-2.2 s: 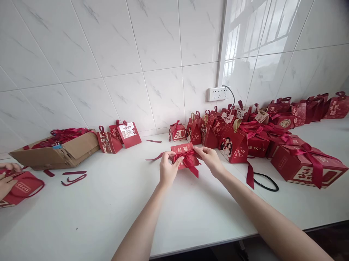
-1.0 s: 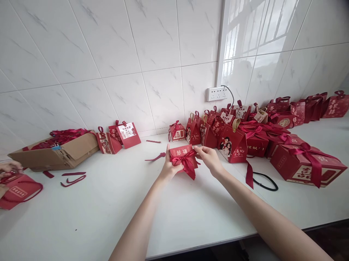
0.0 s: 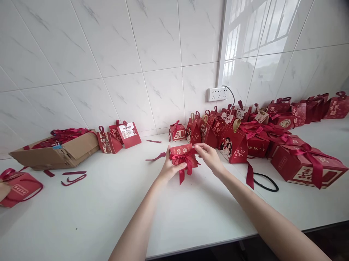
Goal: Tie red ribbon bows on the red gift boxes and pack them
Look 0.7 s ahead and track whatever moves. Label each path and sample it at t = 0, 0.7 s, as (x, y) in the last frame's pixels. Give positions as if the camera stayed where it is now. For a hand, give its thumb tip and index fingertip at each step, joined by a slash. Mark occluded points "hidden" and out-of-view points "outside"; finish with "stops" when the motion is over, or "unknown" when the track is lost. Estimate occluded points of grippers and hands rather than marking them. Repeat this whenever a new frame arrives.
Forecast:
small red gift box with ribbon bow: (183, 157) (190, 149)
left hand: (187, 162)/(170, 144) (167, 152)/(167, 147)
right hand: (194, 146)/(192, 147) (193, 157)/(198, 139)

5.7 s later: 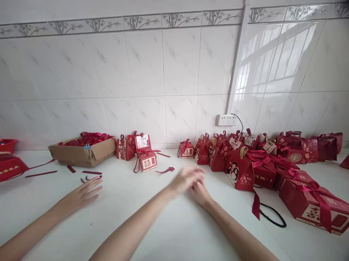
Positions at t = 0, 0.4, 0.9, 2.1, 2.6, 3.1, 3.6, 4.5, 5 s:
red gift box with ribbon and cord handles: (147, 159) (147, 159) (156, 149) (190, 174) (191, 173) (190, 172) (191, 173) (192, 185) (191, 185)
right hand: (190, 183)/(185, 185) (189, 184)/(184, 184) (192, 176)/(190, 177) (196, 172)/(198, 172) (199, 169)/(203, 177) (208, 164)/(210, 168) (227, 161)/(230, 165) (237, 158)/(241, 164) (234, 155)/(231, 172)

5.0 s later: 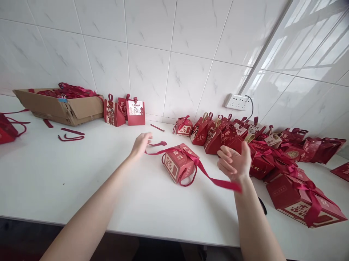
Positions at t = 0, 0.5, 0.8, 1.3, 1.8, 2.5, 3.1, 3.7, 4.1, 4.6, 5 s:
left hand: (150, 131)/(150, 137) (177, 158)/(169, 158) (177, 159)/(170, 165) (171, 154)/(165, 158) (173, 156)/(164, 160) (171, 157)/(162, 161) (170, 159)/(162, 160) (171, 159)/(163, 161) (172, 158)/(167, 162) (175, 156)/(167, 159) (178, 153)/(170, 159)
right hand: (240, 140)/(229, 157) (193, 154)/(197, 156) (194, 154)/(194, 155) (196, 154)/(200, 161) (195, 155)/(200, 164) (196, 160)/(202, 166) (196, 162)/(201, 167) (194, 163)/(197, 168) (202, 159)/(204, 166) (191, 154)/(189, 153) (190, 152)/(187, 149)

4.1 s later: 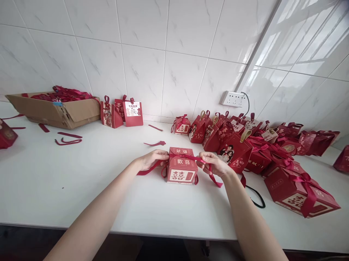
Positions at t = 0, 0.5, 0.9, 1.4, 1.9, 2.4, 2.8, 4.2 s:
left hand: (172, 158)/(166, 161) (175, 155)/(167, 159) (177, 152)/(170, 158) (175, 156)/(179, 154) (194, 156)/(183, 153) (190, 144)/(188, 148) (184, 152)/(185, 154) (185, 151)/(187, 157)
right hand: (201, 157)/(204, 164) (190, 152)/(188, 151) (189, 151)/(186, 147) (186, 150)/(188, 150) (187, 152)/(186, 151) (187, 151)/(186, 153) (189, 150)/(188, 153) (188, 155)/(187, 155)

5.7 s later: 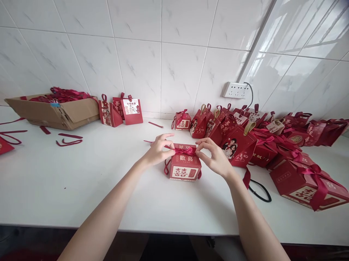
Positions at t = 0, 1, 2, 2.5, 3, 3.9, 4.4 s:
right hand: (197, 150)/(198, 155) (194, 151)/(198, 156) (193, 152)/(196, 156) (192, 152)/(192, 154) (193, 148)/(194, 155) (194, 147)/(192, 150) (191, 155)/(202, 162)

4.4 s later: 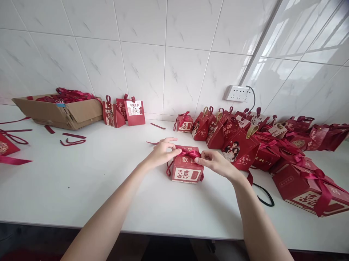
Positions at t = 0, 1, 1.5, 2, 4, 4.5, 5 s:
left hand: (181, 150)/(174, 158) (181, 152)/(173, 159) (180, 155)/(170, 159) (178, 156)/(167, 159) (175, 156)/(179, 158) stops
right hand: (194, 157)/(205, 165) (198, 152)/(206, 163) (202, 151)/(200, 155) (200, 154)/(203, 160) (201, 159)/(206, 163) stops

